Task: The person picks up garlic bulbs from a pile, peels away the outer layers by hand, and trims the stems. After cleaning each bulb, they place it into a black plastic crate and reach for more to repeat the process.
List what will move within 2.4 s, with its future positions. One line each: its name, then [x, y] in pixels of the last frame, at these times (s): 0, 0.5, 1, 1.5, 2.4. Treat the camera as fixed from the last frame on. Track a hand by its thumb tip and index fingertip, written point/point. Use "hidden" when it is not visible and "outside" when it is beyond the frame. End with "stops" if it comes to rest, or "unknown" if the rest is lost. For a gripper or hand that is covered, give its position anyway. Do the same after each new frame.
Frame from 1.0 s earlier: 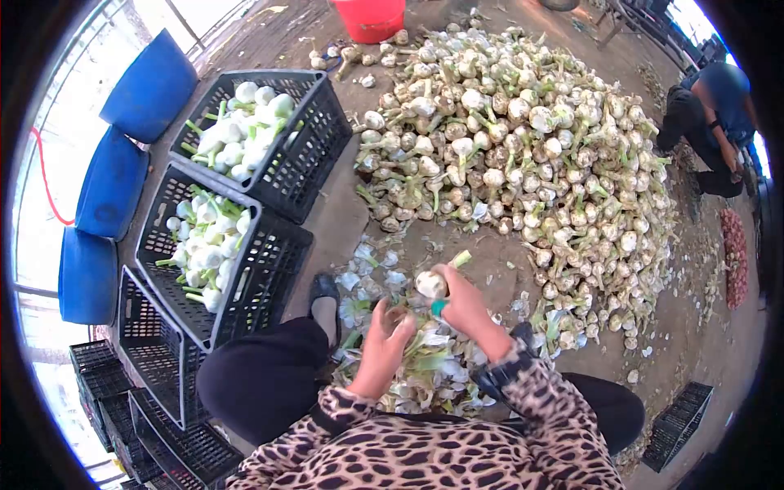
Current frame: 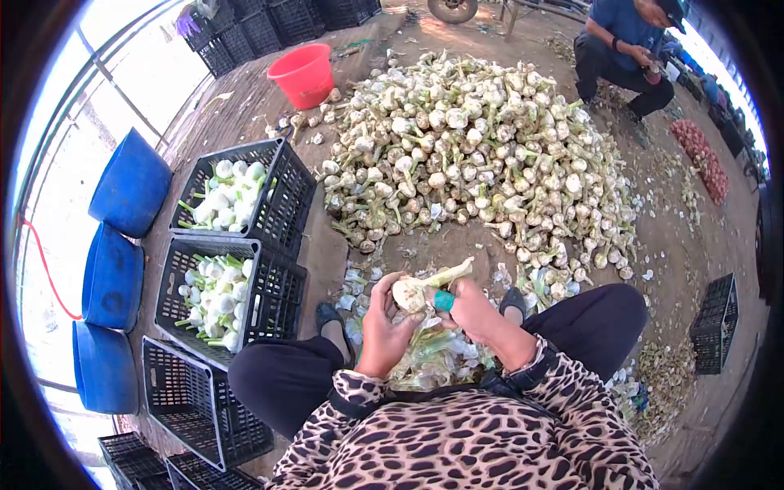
garlic bulb with green stem: [410, 294] [422, 298] [417, 297] [409, 304] [414, 313]
small teal-handled knife: [442, 300] [462, 301] [451, 312] [483, 282] [442, 301]
strip of garlic outer skin: hidden hidden [431, 315] [471, 261] hidden
left hand: [425, 317]/[400, 274] [403, 294]/[415, 281] [408, 287]/[427, 281] [392, 305]/[412, 290] [411, 315]/[418, 299]
right hand: [425, 290]/[424, 298] [445, 305]/[440, 302] [431, 313]/[425, 305] [468, 281]/[463, 273] [445, 293]/[443, 282]

